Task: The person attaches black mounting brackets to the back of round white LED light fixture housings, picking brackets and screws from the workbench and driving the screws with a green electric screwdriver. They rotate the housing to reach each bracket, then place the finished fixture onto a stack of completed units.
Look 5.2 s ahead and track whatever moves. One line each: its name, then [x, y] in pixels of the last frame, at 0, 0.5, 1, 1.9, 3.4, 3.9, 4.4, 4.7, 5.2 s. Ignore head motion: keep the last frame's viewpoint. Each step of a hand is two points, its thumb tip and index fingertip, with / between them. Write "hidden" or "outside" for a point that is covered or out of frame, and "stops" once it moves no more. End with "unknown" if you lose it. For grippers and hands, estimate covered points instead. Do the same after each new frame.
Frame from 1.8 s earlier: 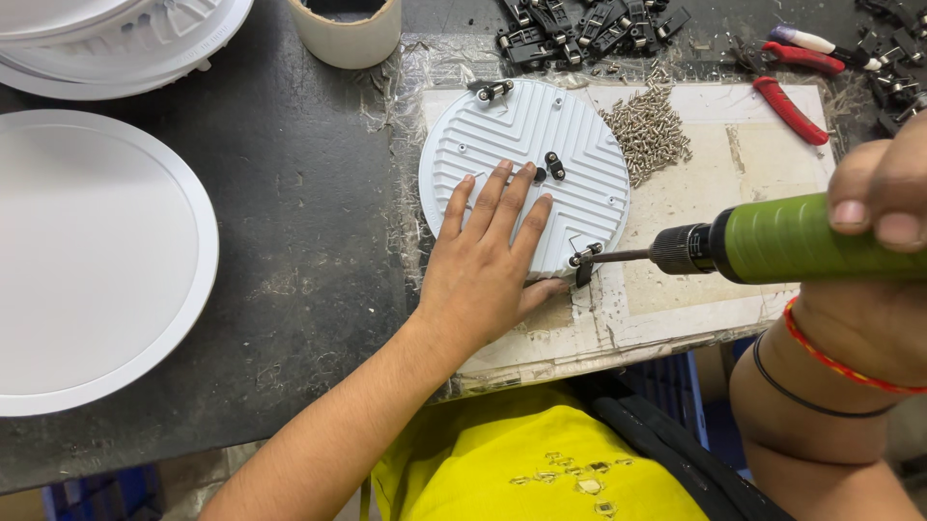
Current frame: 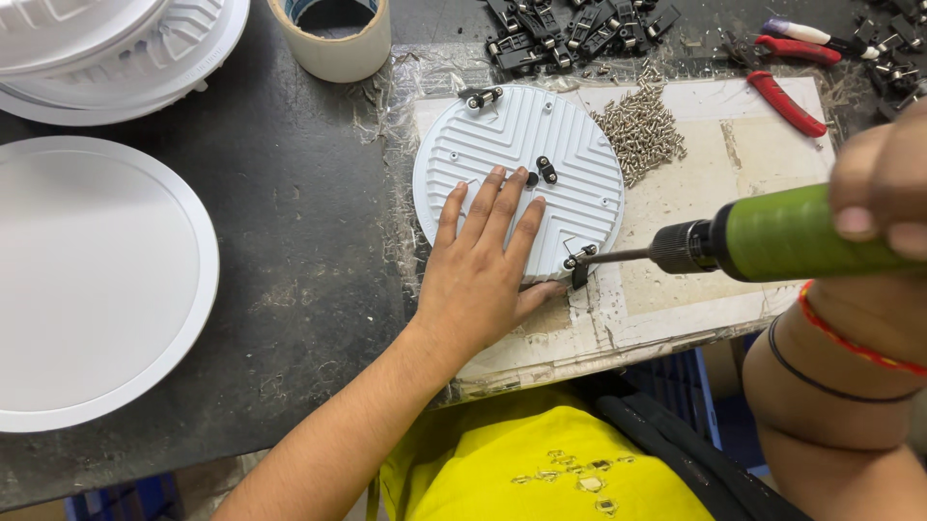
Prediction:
green electric screwdriver: [797, 234] [784, 245] [785, 247] [781, 273] hidden hidden [864, 79] [878, 19] [769, 120]
round white light housing: [519, 184] [519, 184] [519, 184] [519, 184] [542, 311] outside outside outside outside
left hand: [555, 293]/[535, 201] [556, 294]/[537, 202] [557, 297]/[538, 204] [567, 302]/[544, 204] [518, 383]/[534, 359] [416, 21]/outside outside outside [300, 180]/[241, 108]

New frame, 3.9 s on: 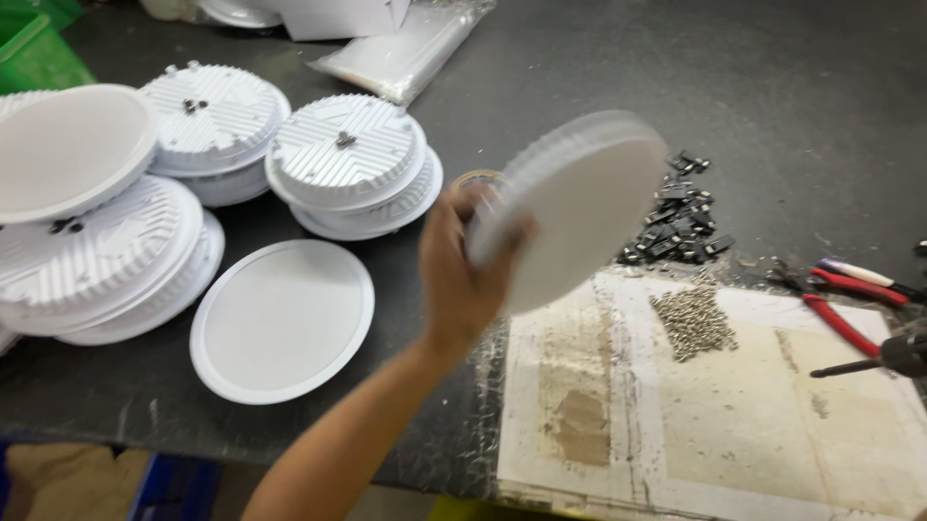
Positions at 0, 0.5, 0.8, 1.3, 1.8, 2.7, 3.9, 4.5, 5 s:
green electric screwdriver: hidden outside outside [845, 346] [846, 350] [900, 435] [836, 425] [814, 408] [813, 413]
round white light housing: [568, 213] [532, 83] [547, 55] [551, 78] stops
round white light housing: [282, 321] [282, 321] [282, 321] [282, 321] [274, 324] [575, 380] [583, 339] stops
left hand: [525, 226]/[491, 203] [514, 47]/[502, 75] [594, 28]/[586, 8] [429, 299]/[410, 250] [269, 378]/[261, 343] [583, 393]/[573, 326] [619, 457]/[622, 359] stops

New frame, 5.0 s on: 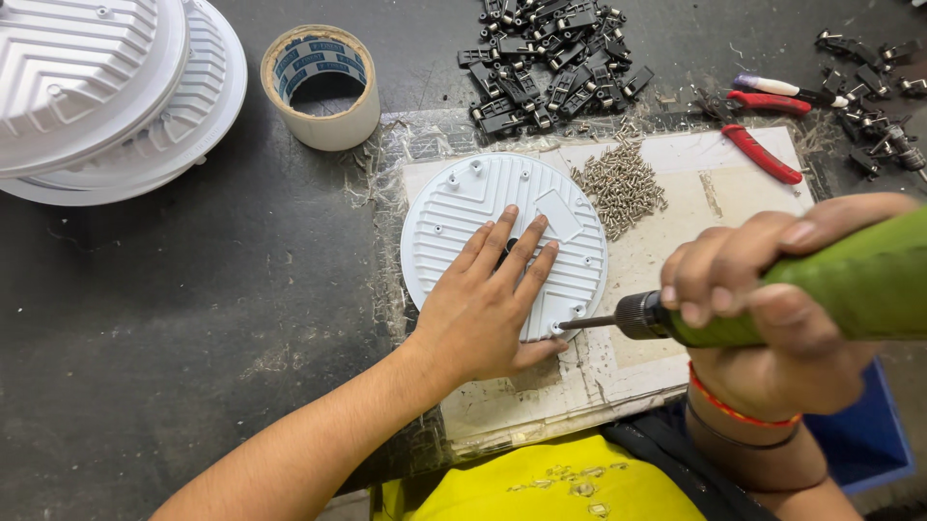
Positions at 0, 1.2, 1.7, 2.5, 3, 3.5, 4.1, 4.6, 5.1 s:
green electric screwdriver: [789, 297] [904, 221] stops
black spring mounting bracket: hidden hidden hidden hidden [561, 333] [562, 330] [553, 324] [552, 317] [550, 309]
left hand: [562, 345]/[548, 242] [460, 135]/[457, 120] [486, 233]/[495, 210] [539, 316]/[543, 307] [541, 331]/[548, 344] [554, 334]/[528, 333] [538, 301]/[535, 280] [557, 296]/[554, 296] [540, 307]/[528, 310]
right hand: [783, 293]/[801, 254] [828, 328]/[820, 279] [619, 335]/[623, 321] [546, 257]/[543, 249] [575, 344]/[570, 349] [567, 345]/[567, 347] [544, 341]/[567, 333] [540, 364]/[547, 350] [607, 231]/[607, 223]

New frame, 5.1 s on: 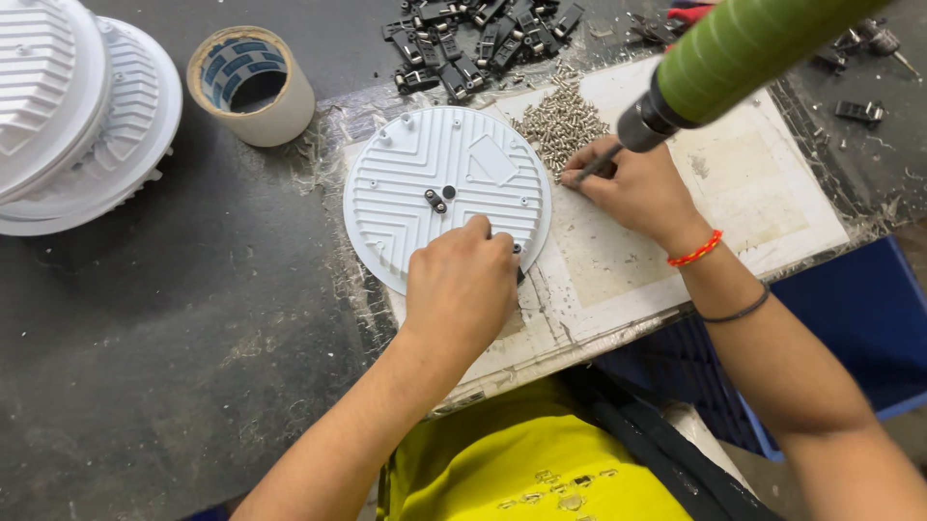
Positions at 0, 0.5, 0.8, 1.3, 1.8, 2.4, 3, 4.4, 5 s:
green electric screwdriver: [731, 55] [731, 55] [731, 55] [731, 55] [731, 55] [731, 55] [731, 55] [701, 185] [710, 180]
small silver screw: hidden hidden hidden [563, 192] [572, 214] [583, 243] [540, 238] hidden hidden
left hand: [506, 264]/[495, 268] [504, 250]/[501, 256] [503, 257]/[500, 259] [506, 262]/[502, 265] [507, 265]/[500, 268] [511, 270]/[504, 271] [516, 267]/[514, 266] [523, 260]/[521, 263] [536, 261]/[538, 260]
right hand: [571, 178]/[571, 170] [576, 187]/[587, 179] [604, 202]/[601, 190] [571, 203]/[568, 186] [578, 214]/[580, 206] [590, 249]/[587, 232] [558, 255]/[539, 241] [789, 119]/[764, 171] [780, 156]/[787, 99]

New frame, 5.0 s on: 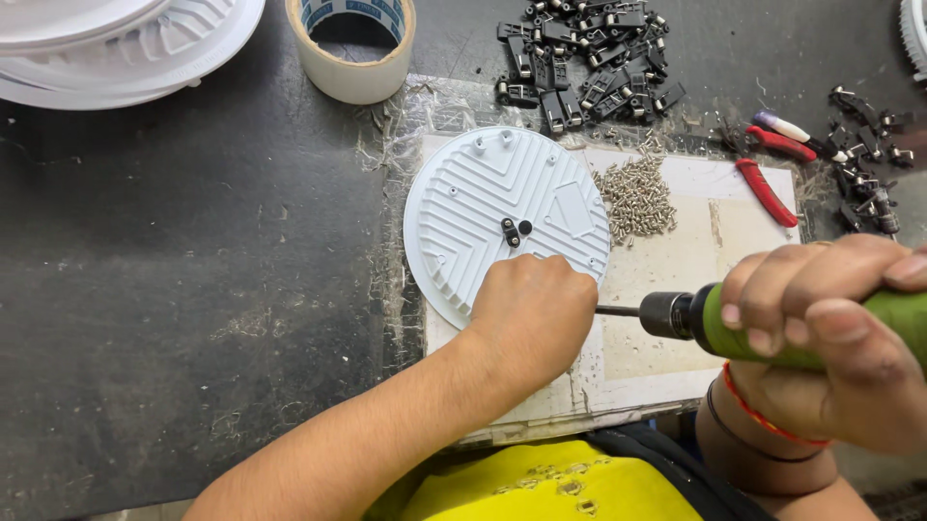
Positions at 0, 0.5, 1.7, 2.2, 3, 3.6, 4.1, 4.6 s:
green electric screwdriver: [782, 321] [864, 311] hidden hidden [850, 293] [850, 293] [850, 293] [833, 204]
left hand: [556, 313]/[556, 312] [527, 338]/[522, 231] [563, 267]/[564, 255] [532, 304]/[542, 229] [518, 338]/[532, 253] [514, 342]/[530, 256] [512, 341]/[527, 258] [524, 336]/[508, 222]
right hand: [851, 325]/[877, 280] outside/[806, 268] [594, 212]/[601, 204] [605, 236]/[604, 226] [556, 318]/[552, 300] [556, 327]/[549, 309] [554, 327]/[552, 312] [877, 227]/[901, 180]

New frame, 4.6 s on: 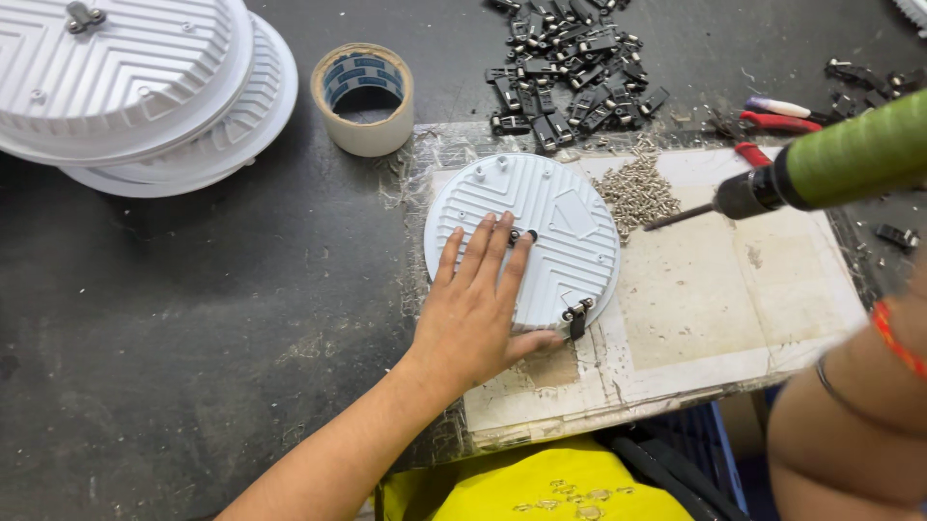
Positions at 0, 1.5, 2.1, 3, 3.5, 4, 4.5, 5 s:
green electric screwdriver: [826, 166] [773, 331] [818, 270] [820, 283] [826, 311] [811, 320] [808, 311] [897, 241]
round white light housing: [521, 249] [521, 249] [522, 250] [526, 267] [530, 275] [528, 272] [529, 275] [499, 259]
black spring mounting bracket: [578, 317] [578, 317] [528, 254] [475, 188] [482, 200] [479, 196] [479, 197] [464, 174]
left hand: [557, 342]/[524, 237] [569, 356]/[531, 242] [597, 379]/[584, 296] [499, 195]/[505, 173] [508, 202]/[512, 184] [507, 197]/[510, 177] [506, 198]/[510, 180] [480, 134]/[501, 117]
right hand: [846, 174]/[861, 129] [764, 336]/[813, 268] outside [908, 264]/[910, 232] [833, 284]/[870, 235] [884, 297]/[903, 255] [788, 291]/[835, 243] outside

